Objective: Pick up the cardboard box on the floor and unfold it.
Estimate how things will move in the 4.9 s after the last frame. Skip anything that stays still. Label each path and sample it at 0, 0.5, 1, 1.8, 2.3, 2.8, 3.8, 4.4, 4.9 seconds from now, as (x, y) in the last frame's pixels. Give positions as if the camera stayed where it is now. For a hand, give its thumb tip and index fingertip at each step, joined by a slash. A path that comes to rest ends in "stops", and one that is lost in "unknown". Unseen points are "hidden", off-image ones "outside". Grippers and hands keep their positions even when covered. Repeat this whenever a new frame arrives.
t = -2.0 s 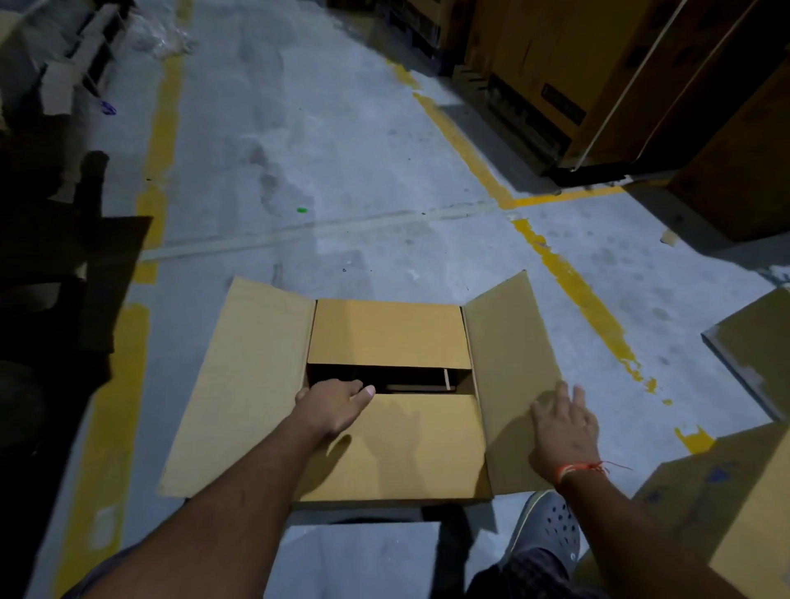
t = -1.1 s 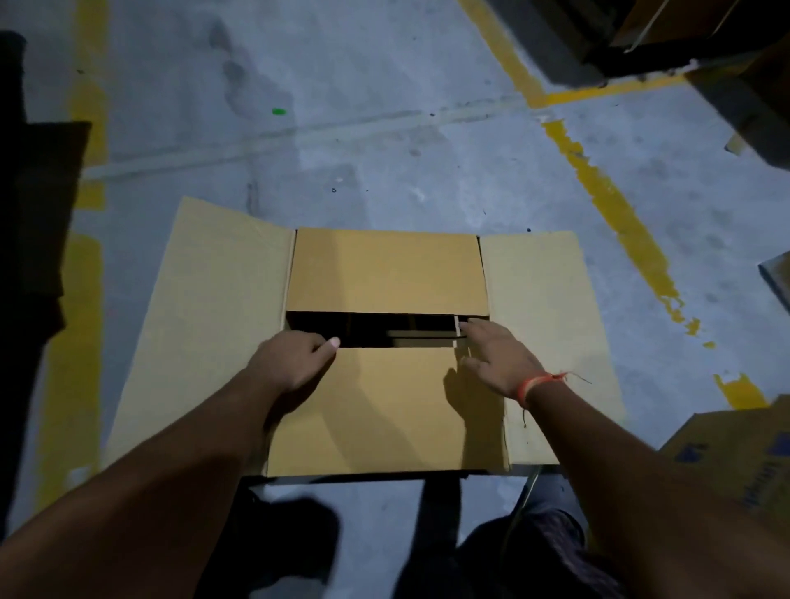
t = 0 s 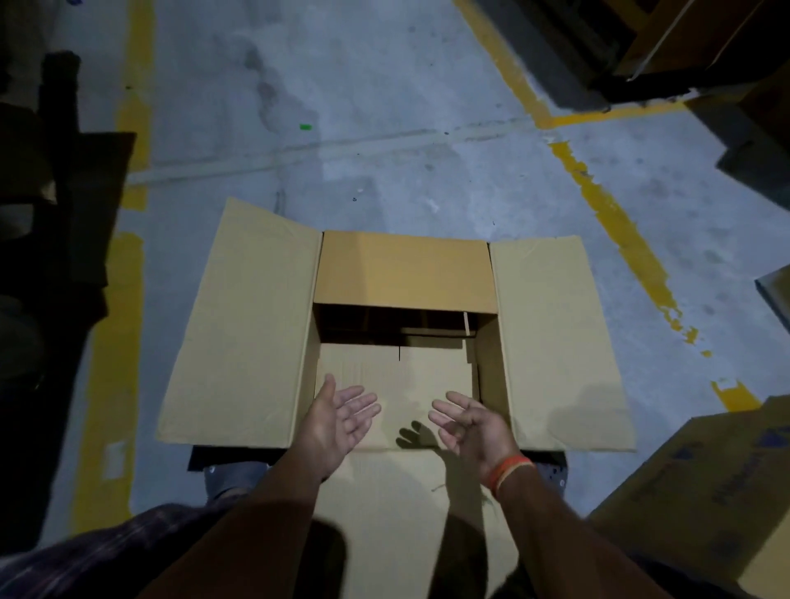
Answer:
brown Flipkart cardboard box: (401, 364) (404, 333) (401, 355) (403, 353) (410, 346) (380, 341) (395, 343) (406, 334) (395, 350)
left hand: (332, 378)/(365, 395) (334, 269)/(352, 270) (355, 270)/(359, 226) (309, 357)/(317, 312) (312, 333)/(325, 290) (201, 327)/(227, 252) (220, 311)/(243, 228) (254, 295)/(285, 234) (269, 289)/(268, 237)
right hand: (455, 426)/(444, 403) (459, 294)/(467, 296) (438, 271)/(432, 236) (408, 435)/(406, 396) (378, 405)/(370, 372) (263, 424)/(280, 364) (305, 271)/(318, 259) (348, 325)/(362, 276) (370, 420)/(388, 394)

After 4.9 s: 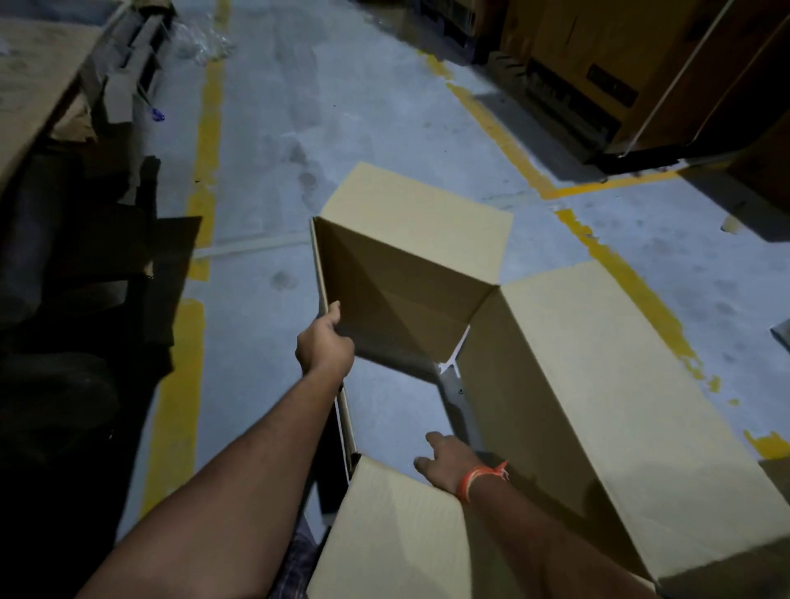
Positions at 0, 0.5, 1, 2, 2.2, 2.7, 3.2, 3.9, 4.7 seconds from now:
brown Flipkart cardboard box: (438, 395) (437, 395) (435, 423) (419, 387) (415, 392) (430, 397) (431, 389) (460, 381) (481, 375)
left hand: (333, 344)/(332, 302) (335, 377)/(319, 321) (369, 434)/(351, 381) (389, 370)/(357, 326) (387, 374)/(352, 338) (397, 377)/(393, 332) (386, 367)/(308, 352) (372, 341)/(366, 305) (441, 325)/(440, 258)
right hand: (417, 460)/(430, 438) (454, 460)/(464, 443) (490, 481)/(492, 498) (517, 416)/(508, 389) (548, 419)/(546, 394) (539, 411)/(534, 384) (552, 409)/(544, 381) (568, 421)/(533, 341) (442, 463)/(459, 377)

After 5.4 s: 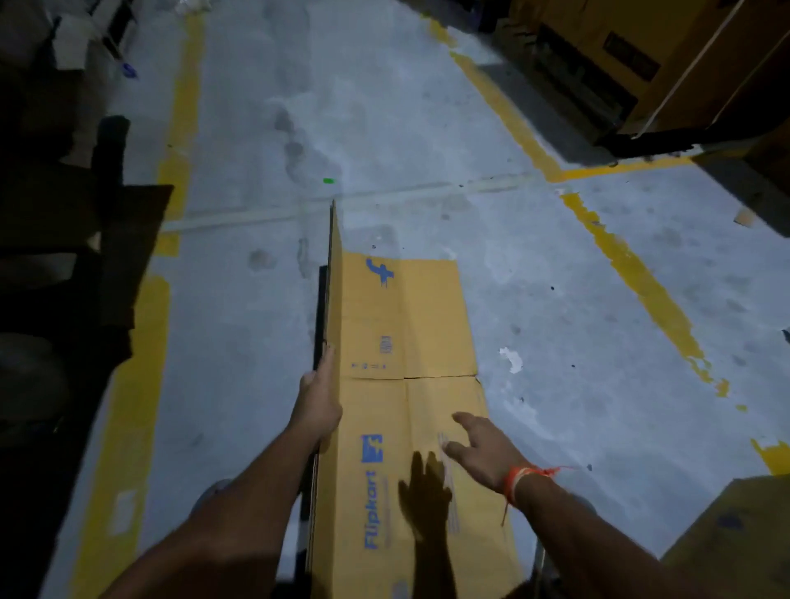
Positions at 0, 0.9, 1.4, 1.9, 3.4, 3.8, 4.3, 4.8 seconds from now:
brown Flipkart cardboard box: (401, 420) (391, 402) (375, 398) (380, 330) hidden hidden hidden hidden
left hand: (331, 408)/(332, 341) (320, 395)/(326, 339) (321, 392)/(323, 342) (307, 322)/(308, 273) unknown
right hand: (445, 442)/(456, 414) (456, 388)/(468, 361) (446, 400)/(444, 354) (459, 326)/(456, 282) unknown

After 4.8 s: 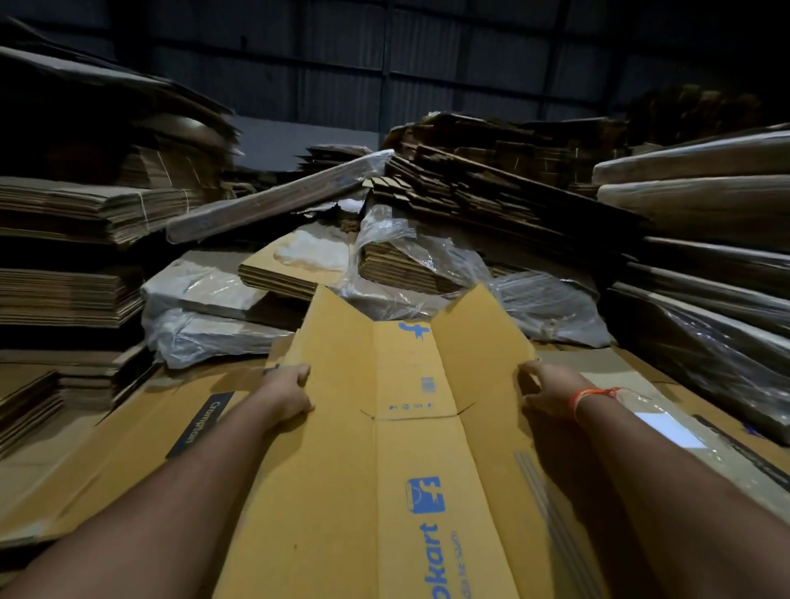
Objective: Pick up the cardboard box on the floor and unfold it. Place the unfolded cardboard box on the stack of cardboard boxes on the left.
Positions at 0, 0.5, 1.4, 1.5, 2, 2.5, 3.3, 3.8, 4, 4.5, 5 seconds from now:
brown Flipkart cardboard box: (420, 445) (410, 453) (398, 553) (398, 553) (398, 553) hidden hidden hidden hidden hidden hidden
left hand: (312, 405)/(308, 369) (331, 426)/(307, 403) outside/(600, 577) outside unknown
right hand: (524, 403)/(522, 364) (502, 418)/(512, 400) outside/(669, 598) outside unknown

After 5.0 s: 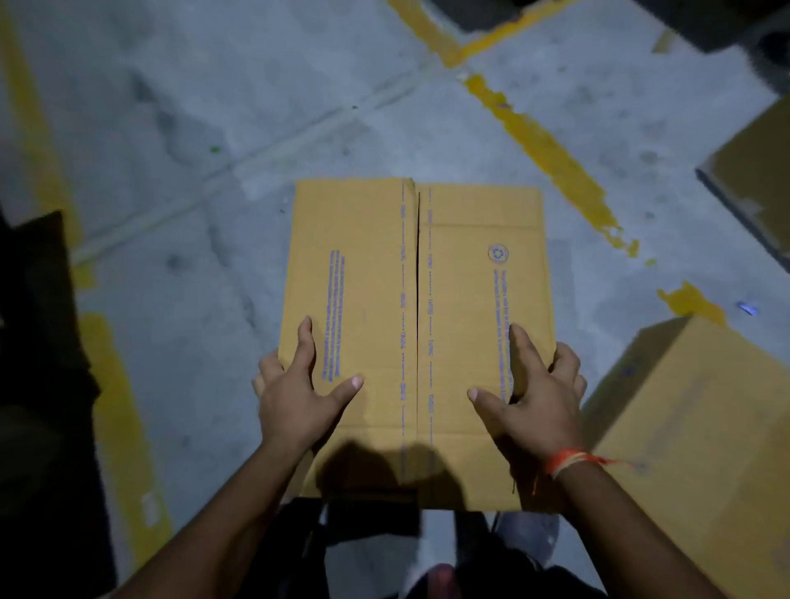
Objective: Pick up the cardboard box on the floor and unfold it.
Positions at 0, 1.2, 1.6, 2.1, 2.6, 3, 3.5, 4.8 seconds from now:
brown Flipkart cardboard box: (417, 340) (335, 387) (342, 388) (328, 378) (326, 402) (395, 377) (399, 382) (335, 408)
left hand: (360, 373)/(301, 314) (270, 439)/(210, 382) (286, 427)/(236, 370) (252, 412)/(199, 345) (325, 397)/(280, 331) (321, 385)/(301, 348) (275, 379)/(278, 348) (309, 384)/(311, 359)
right hand: (476, 390)/(520, 323) (390, 421)/(425, 352) (394, 403)/(425, 335) (376, 401)/(416, 337) (333, 395)/(345, 336) (464, 396)/(467, 336) (456, 407)/(479, 330) (411, 403)/(426, 336)

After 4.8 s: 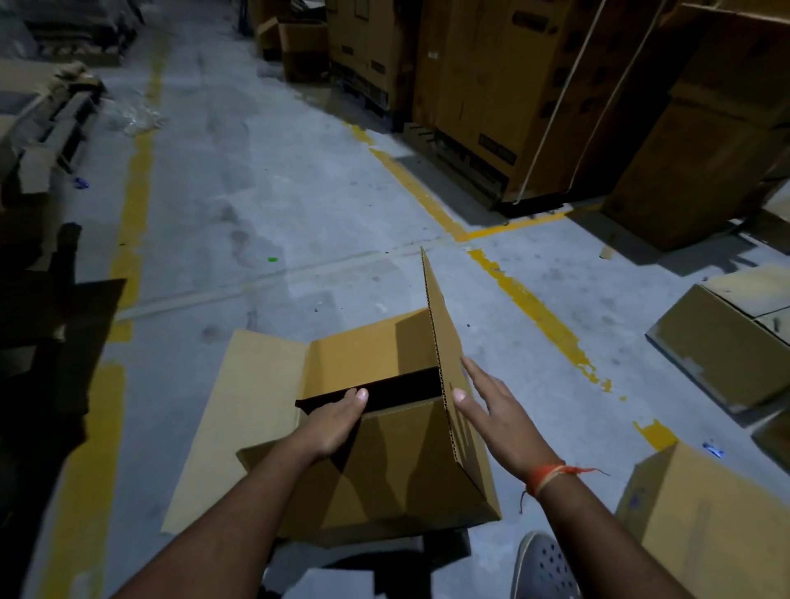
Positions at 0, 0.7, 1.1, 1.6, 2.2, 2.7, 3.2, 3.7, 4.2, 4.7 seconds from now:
brown Flipkart cardboard box: (377, 420) (401, 429) (406, 431) (397, 449) (398, 450) (400, 457) (399, 446) (403, 430) (400, 448) (398, 436)
left hand: (365, 388)/(355, 388) (374, 398)/(364, 398) (378, 401)/(367, 418) (393, 523)/(371, 550) (367, 490)/(352, 453) (354, 500)/(321, 471) (371, 478)/(354, 451) (391, 402)/(385, 396) (374, 374)/(380, 334) (321, 438)/(329, 388)
right hand: (456, 390)/(465, 352) (533, 478)/(499, 415) (541, 449)/(530, 430) (445, 567)/(420, 555) (444, 498)/(453, 449) (459, 520)/(471, 478) (429, 486)/(435, 460) (426, 407)/(433, 398) (427, 367)/(425, 343) (407, 453)/(405, 412)

